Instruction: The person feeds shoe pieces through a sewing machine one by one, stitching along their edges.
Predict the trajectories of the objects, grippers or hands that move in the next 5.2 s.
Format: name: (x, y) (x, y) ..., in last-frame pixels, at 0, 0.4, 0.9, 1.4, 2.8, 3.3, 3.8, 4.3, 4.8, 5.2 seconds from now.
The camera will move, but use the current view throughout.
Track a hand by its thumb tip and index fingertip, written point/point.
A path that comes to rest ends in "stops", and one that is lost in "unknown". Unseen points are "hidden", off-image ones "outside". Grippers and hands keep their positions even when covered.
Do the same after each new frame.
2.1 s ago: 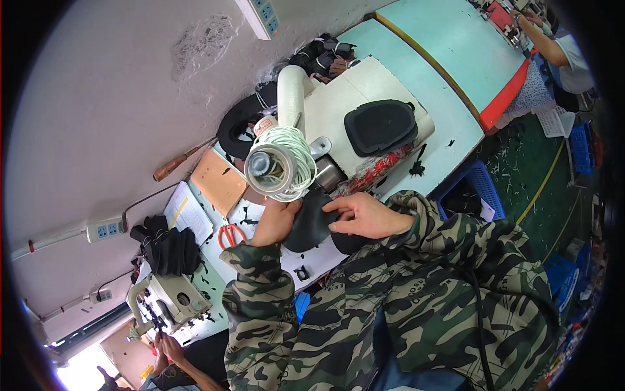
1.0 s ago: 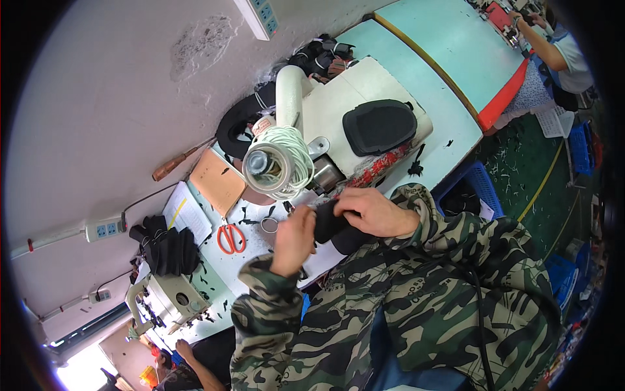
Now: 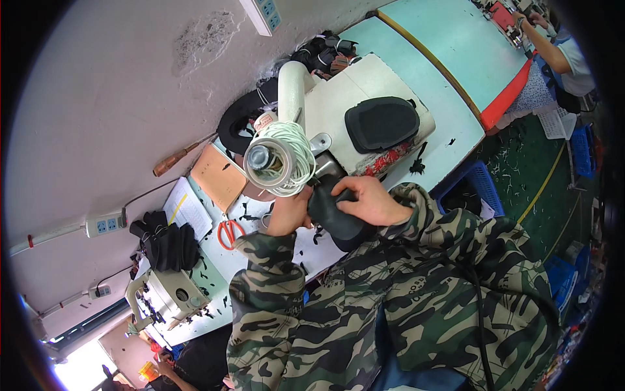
black shoe piece: (334, 210) (311, 220) (386, 122) (387, 122) (387, 122) hidden hidden hidden hidden hidden
black shoe piece: (350, 235) (350, 235) (360, 221) (335, 222) (309, 215) (385, 123) stops
black shoe piece: hidden hidden hidden hidden (349, 238) (359, 221) (334, 215) (338, 192) (334, 208) (309, 215)
left hand: (308, 185)/(312, 196) (302, 195)/(305, 201) (343, 233)/(335, 228) (319, 209)/(318, 206) (304, 191)/(305, 195) (342, 231)/(336, 228) (322, 210)/(320, 210) (305, 194)/(306, 195) (309, 186)/(315, 198) (304, 188)/(305, 192)
right hand: (340, 205)/(335, 195) (336, 216)/(330, 201) (385, 150)/(380, 141) (351, 211)/(341, 206) (338, 218)/(330, 202) (380, 165)/(376, 156) (354, 211)/(346, 207) (352, 187)/(342, 179) (344, 205)/(337, 193) (336, 217)/(327, 198)

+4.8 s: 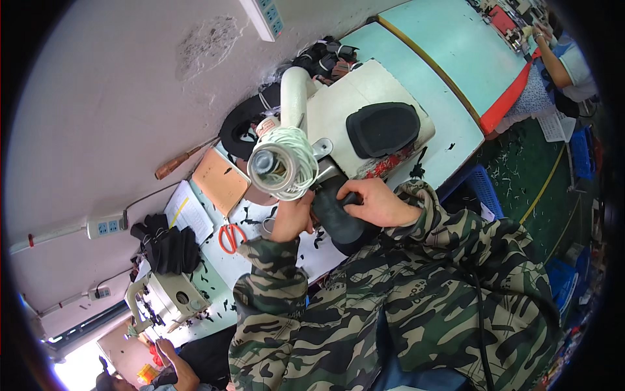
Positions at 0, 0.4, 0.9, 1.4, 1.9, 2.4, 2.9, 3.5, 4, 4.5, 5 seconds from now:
black shoe piece: (338, 212) (312, 219) (393, 128) (393, 128) (393, 128) (393, 128) (393, 128) hidden hidden hidden hidden
black shoe piece: (354, 237) (354, 237) (362, 225) (337, 212) (341, 200) (328, 217) (314, 223) (392, 123) stops
black shoe piece: hidden hidden hidden hidden (356, 237) (356, 237) (356, 237) (356, 231) (334, 205) (327, 217) (312, 221)
left hand: (313, 189)/(318, 201) (307, 192)/(308, 196) (346, 241)/(337, 238) (320, 218)/(314, 217) (310, 197)/(309, 189) (305, 204)/(309, 214) (307, 198)/(308, 202) (342, 234)/(339, 234) (307, 190)/(302, 186) (307, 195)/(312, 206) (306, 197)/(307, 200)
right hand: (347, 208)/(340, 197) (339, 221)/(330, 202) (376, 184)/(373, 176) (355, 222)/(347, 218) (355, 189)/(347, 179) (344, 215)/(335, 203) (342, 222)/(332, 207) (370, 214)/(363, 209) (341, 193)/(335, 185) (342, 212)/(333, 201) (343, 221)/(334, 205)

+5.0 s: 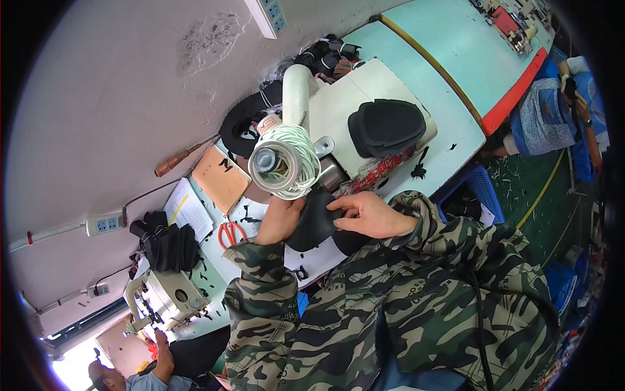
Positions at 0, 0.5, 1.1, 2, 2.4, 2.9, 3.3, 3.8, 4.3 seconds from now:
black shoe piece: (311, 221) (392, 126) (392, 126) (392, 126) (392, 126) hidden hidden hidden hidden
black shoe piece: (351, 242) (362, 223) (334, 204) (326, 224) (338, 200) hidden hidden hidden hidden
stack of black shoe pieces: (387, 128) (387, 128) (387, 128) (387, 128) (387, 128) (381, 131) (365, 159) (419, 233) (366, 250)
white rubber band: (270, 224) (270, 224) (270, 224) (270, 224) (270, 224) (270, 224) (270, 224) (262, 224) (332, 259)
left hand: (305, 197)/(306, 199) (346, 236)/(340, 231) (310, 187)/(302, 191) (313, 204)/(315, 208) (317, 190)/(315, 193) (387, 215)/(381, 206) (367, 170)/(351, 169) (273, 226)/(266, 223) (341, 250)/(335, 233)
right hand: (342, 221)/(334, 205) (379, 183)/(375, 174) (343, 187)/(333, 179) (345, 218)/(337, 205) (359, 194)/(351, 173) (385, 134)/(378, 109) (363, 172)/(361, 154) (435, 237)/(416, 215) (374, 246)/(362, 239)

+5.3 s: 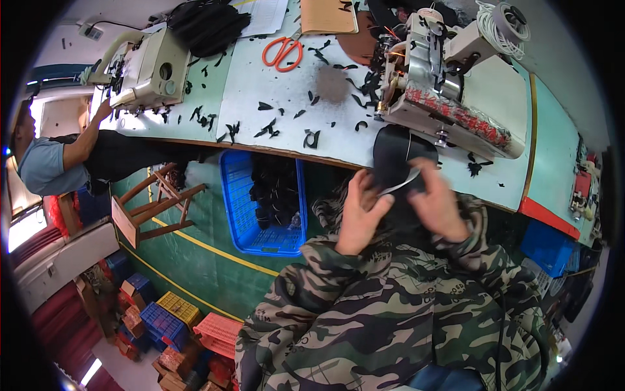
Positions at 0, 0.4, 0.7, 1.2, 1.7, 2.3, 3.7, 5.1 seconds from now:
white rubber band: (409, 147) (409, 147) (416, 164) (341, 73) (326, 45) hidden hidden hidden
black shoe piece: hidden hidden hidden hidden hidden (414, 148) (418, 129) (504, 115)
left hand: (392, 201)/(376, 176) (336, 183)/(332, 176) (399, 172)/(396, 166) (326, 74)/(324, 64) (350, 181)/(357, 155) (399, 151)/(396, 147) (409, 98)/(397, 104) (388, 145)/(393, 136)
right hand: (403, 196)/(402, 165) (415, 162)/(418, 139) (405, 177)/(416, 156) (413, 173)/(415, 151) (408, 171)/(409, 152) (418, 177)/(420, 165) (437, 134)/(436, 118) (418, 155)/(415, 148)

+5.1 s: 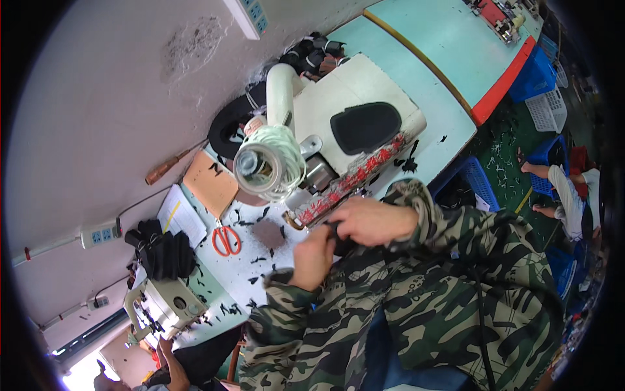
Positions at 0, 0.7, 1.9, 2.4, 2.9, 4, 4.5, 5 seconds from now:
black shoe piece: (341, 239) (338, 197) (364, 126) (370, 129) (370, 129) (370, 129) hidden hidden
black shoe piece: hidden (345, 230) (345, 230) (342, 231) (313, 217) (301, 226) (368, 123) (370, 128)
black shoe piece: hidden hidden hidden hidden (342, 241) (342, 241) (347, 227) (341, 233)
left hand: (327, 241)/(323, 233) (291, 201)/(298, 203) (325, 228)/(317, 228) (330, 239)/(327, 241) (291, 196)/(287, 199) (292, 203)/(294, 210) (327, 241)/(322, 239) (323, 234)/(320, 234)
right hand: (344, 236)/(339, 233) (346, 196)/(335, 188) (371, 145)/(363, 127) (356, 231)/(352, 225) (329, 206)/(320, 199) (329, 222)/(320, 207) (368, 152)/(362, 145) (353, 223)/(345, 219)

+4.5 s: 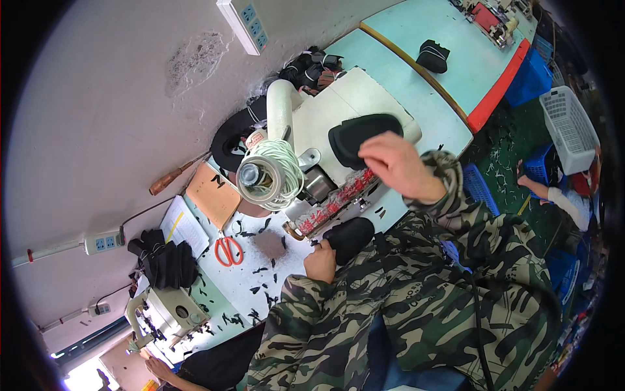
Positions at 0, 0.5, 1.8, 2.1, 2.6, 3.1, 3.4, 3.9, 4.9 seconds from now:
black shoe piece: (349, 237) (343, 242) (334, 224) (303, 235) (369, 137) stops
black shoe piece: hidden hidden hidden (344, 251) (345, 239) (339, 238) (335, 236) (326, 233) (327, 230)
left hand: (329, 250)/(324, 249) (325, 243)/(322, 244) (308, 207)/(310, 215) (294, 209)/(296, 213) (336, 249)/(332, 246) (330, 249)/(320, 250) (332, 241)/(325, 242) (303, 221)/(307, 220) (301, 218)/(307, 227)
right hand: (370, 163)/(364, 156) (355, 233)/(347, 229) (337, 221)/(332, 210) (331, 232)/(323, 219) (372, 169)/(367, 161) (240, 187)/(236, 172) (234, 188)/(232, 180) (336, 223)/(327, 218) (334, 222)/(325, 211)

